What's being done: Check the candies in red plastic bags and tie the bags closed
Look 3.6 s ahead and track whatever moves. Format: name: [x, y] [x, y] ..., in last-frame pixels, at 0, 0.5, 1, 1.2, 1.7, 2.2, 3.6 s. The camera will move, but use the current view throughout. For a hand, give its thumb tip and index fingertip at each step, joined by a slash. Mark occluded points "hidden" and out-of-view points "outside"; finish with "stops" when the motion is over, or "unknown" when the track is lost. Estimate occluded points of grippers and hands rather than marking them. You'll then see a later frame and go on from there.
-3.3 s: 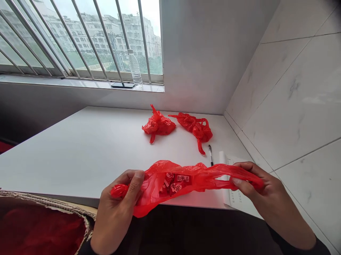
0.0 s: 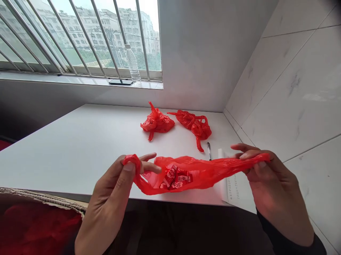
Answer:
red plastic bag of candies: [177, 177] [184, 191] [176, 194] [178, 194] [179, 187] [177, 191] [177, 193]
left hand: [135, 164]/[147, 169] [175, 167]/[175, 159] [190, 190]/[188, 204] [180, 178]/[170, 205] [177, 178]/[172, 183] [172, 179]/[176, 173] [167, 180]/[178, 170]
right hand: [255, 159]/[242, 162] [215, 167]/[215, 181] [175, 195]/[165, 172] [186, 178]/[177, 171] [176, 192]/[175, 163] [173, 190]/[170, 179] [178, 176]/[173, 179]

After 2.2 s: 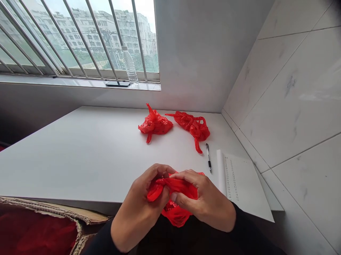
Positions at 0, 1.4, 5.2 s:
right hand: [172, 196]/[169, 183] [177, 181]/[171, 184] [178, 176]/[176, 184]

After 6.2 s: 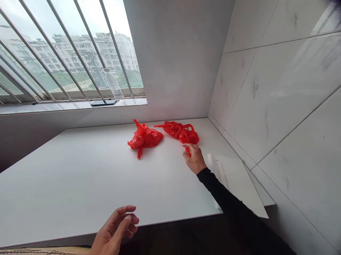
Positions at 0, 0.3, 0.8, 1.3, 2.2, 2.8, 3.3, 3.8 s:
red plastic bag of candies: [189, 137] [187, 141] [185, 142] [147, 195] [147, 204] [152, 208] [159, 198] [151, 210]
left hand: [134, 212]/[136, 210] [135, 222]/[138, 217] [139, 211]/[145, 208] [141, 213]/[143, 198] [132, 206]/[132, 213] [143, 215]/[145, 210] [126, 212]/[126, 209] unknown
right hand: [184, 152]/[183, 147] [180, 152]/[182, 147] [178, 155]/[180, 149] [154, 214]/[145, 199] [161, 201]/[159, 195] [167, 202]/[167, 197] [193, 177]/[192, 180] [173, 204]/[162, 202]

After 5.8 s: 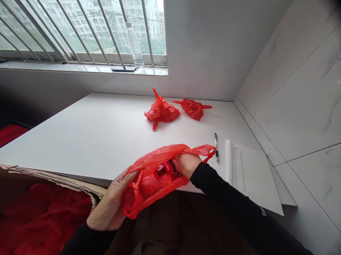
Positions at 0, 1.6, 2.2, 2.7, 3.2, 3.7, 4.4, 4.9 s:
red plastic bag of candies: [160, 176] [161, 177] [160, 177] [163, 178] [163, 178] [161, 179] [161, 179] [172, 194]
left hand: [144, 169]/[146, 162] [138, 169]/[141, 169] [138, 169]/[140, 169] [138, 168]/[141, 168] [138, 169]/[140, 169] [138, 170]/[137, 171] [141, 189]/[136, 158] [156, 219]/[166, 200]
right hand: [177, 159]/[174, 160] [182, 166]/[179, 166] [171, 171]/[175, 169] [183, 162]/[182, 167] [179, 165]/[176, 166] [176, 172]/[170, 170] unknown

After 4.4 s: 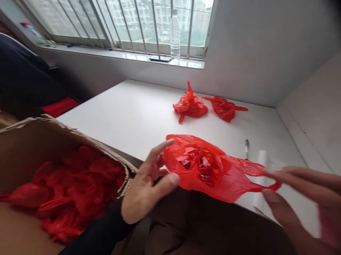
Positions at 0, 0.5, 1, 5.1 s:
red plastic bag of candies: [200, 166] [211, 185] [206, 178] [216, 196]
left hand: [181, 171]/[175, 140] [191, 202]/[203, 188] [195, 186]/[204, 175] [204, 181]/[205, 184]

